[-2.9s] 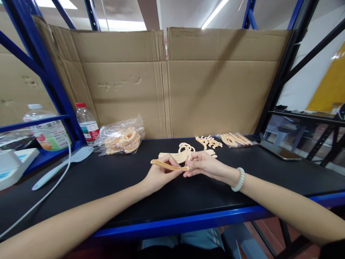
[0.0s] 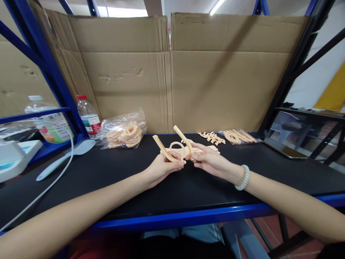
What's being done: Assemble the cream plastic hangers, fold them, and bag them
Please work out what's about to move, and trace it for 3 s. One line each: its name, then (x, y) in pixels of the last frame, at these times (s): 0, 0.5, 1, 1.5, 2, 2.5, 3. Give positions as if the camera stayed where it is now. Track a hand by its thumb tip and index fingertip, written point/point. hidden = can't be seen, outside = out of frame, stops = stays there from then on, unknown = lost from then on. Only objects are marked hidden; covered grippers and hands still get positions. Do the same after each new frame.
cream plastic folding hanger: (174, 158) (176, 162) (179, 164) (182, 163) (181, 155) (192, 157) (190, 156)
cream plastic hanger arm piece: (184, 139) (192, 148) (193, 147) (191, 146) (198, 151) (206, 161) (204, 159)
left hand: (185, 165)/(181, 161) (187, 169)/(182, 166) (187, 170)/(182, 167) (185, 166)/(179, 163) (177, 155)/(174, 154) (171, 156)/(166, 153) (166, 160)/(166, 161)
right hand: (191, 158)/(189, 149) (186, 165)/(185, 161) (186, 165)/(185, 161) (185, 167)/(187, 163) (195, 153)/(195, 150) (219, 160)/(220, 158) (219, 158)/(218, 158)

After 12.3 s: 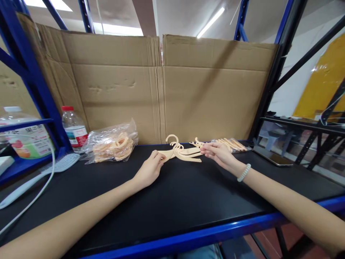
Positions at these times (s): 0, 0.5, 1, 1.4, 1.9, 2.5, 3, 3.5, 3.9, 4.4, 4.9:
cream plastic folding hanger: (175, 153) (175, 154) (176, 154) (176, 154) (176, 154) (175, 153) (173, 150) (167, 147) (175, 171) stops
cream plastic hanger arm piece: (189, 159) (189, 160) (189, 158) (189, 158) (189, 158) (189, 157) (188, 155) (186, 151) (192, 173) stops
small cream plastic hanger end hook: (201, 143) (211, 142) (208, 147) (206, 148) (206, 148) (207, 147) (212, 143) (211, 147) (214, 166) stops
left hand: (162, 162)/(166, 161) (162, 164)/(165, 163) (163, 163)/(164, 162) (162, 163)/(165, 163) (163, 163)/(166, 162) (163, 162)/(165, 162) (163, 162)/(167, 159) (158, 156)/(160, 154) (158, 174)/(158, 177) (154, 176)/(154, 176) (156, 175)/(155, 176)
right hand: (205, 145)/(204, 146) (200, 155)/(202, 153) (201, 156)/(205, 156) (200, 157)/(203, 157) (200, 156)/(201, 156) (199, 156)/(203, 157) (199, 153)/(201, 153) (209, 146)/(206, 145) (216, 166)/(215, 165) (215, 169)/(216, 167) (209, 158)/(212, 162)

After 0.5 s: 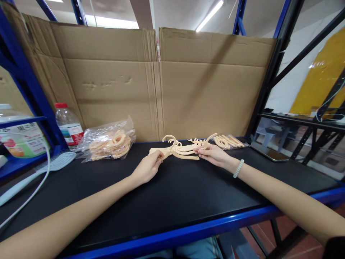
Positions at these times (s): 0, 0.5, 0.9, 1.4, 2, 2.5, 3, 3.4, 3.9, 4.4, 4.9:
cream plastic folding hanger: (173, 151) (173, 151) (174, 151) (173, 151) (173, 150) (171, 147) (165, 144) (173, 168) stops
cream plastic hanger arm piece: (187, 157) (187, 155) (187, 155) (187, 155) (187, 154) (185, 152) (184, 148) (190, 169) stops
small cream plastic hanger end hook: (209, 139) (205, 144) (204, 145) (204, 145) (205, 143) (210, 140) (208, 144) (212, 163) stops
left hand: (160, 161)/(163, 160) (160, 160)/(162, 159) (160, 160)/(163, 160) (161, 160)/(163, 159) (161, 160)/(163, 159) (160, 159)/(165, 156) (155, 153)/(157, 152) (156, 171)/(156, 173) (152, 173)/(152, 173) (154, 172)/(152, 173) (149, 172)/(151, 173)
right hand: (198, 151)/(199, 150) (198, 152)/(203, 152) (198, 153)/(201, 153) (198, 153)/(199, 153) (197, 152)/(200, 154) (197, 150)/(198, 150) (207, 142)/(204, 142) (213, 162)/(212, 161) (213, 165)/(213, 163) (207, 154)/(210, 159) (207, 168)/(209, 166)

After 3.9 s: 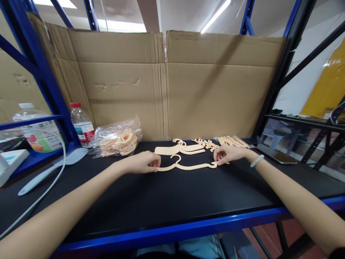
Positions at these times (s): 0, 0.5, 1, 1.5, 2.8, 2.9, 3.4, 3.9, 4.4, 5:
cream plastic folding hanger: (180, 150) (180, 150) (180, 150) (180, 150) (180, 150) (180, 150) (180, 150) (180, 150) (180, 149) (176, 130)
left hand: (157, 170)/(157, 171) (159, 169)/(158, 170) (155, 169)/(156, 170) (154, 164)/(153, 166) (155, 154)/(157, 152) (155, 154)/(157, 152) (155, 155)/(157, 152) (156, 155)/(158, 152) (162, 153)/(162, 153) (159, 144)/(158, 144)
right hand: (217, 165)/(217, 163) (211, 154)/(214, 159) (211, 168)/(213, 166) (207, 156)/(211, 158) (212, 148)/(208, 149) (211, 149)/(208, 150) (209, 149)/(207, 151) (210, 149)/(207, 150) (213, 145)/(211, 143) (215, 142)/(213, 143)

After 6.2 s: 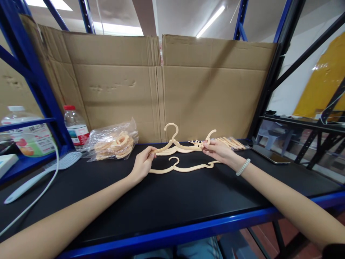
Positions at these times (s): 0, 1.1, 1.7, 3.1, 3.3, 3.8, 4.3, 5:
cream plastic folding hanger: (174, 141) (176, 145) (176, 140) (175, 164) stops
small cream plastic hanger end hook: (210, 135) (209, 141) (212, 139) (213, 161) stops
left hand: (155, 154)/(157, 153) (155, 154)/(158, 153) (160, 154)/(161, 152) (150, 170)/(150, 173) (151, 169)/(150, 170) (151, 156)/(153, 154) (149, 156)/(155, 153) (155, 157)/(157, 156)
right hand: (203, 145)/(204, 145) (202, 150)/(204, 149) (202, 149)/(205, 147) (212, 165)/(213, 163) (210, 163)/(211, 162) (214, 146)/(212, 147) (213, 147)/(209, 148) (207, 153)/(205, 153)

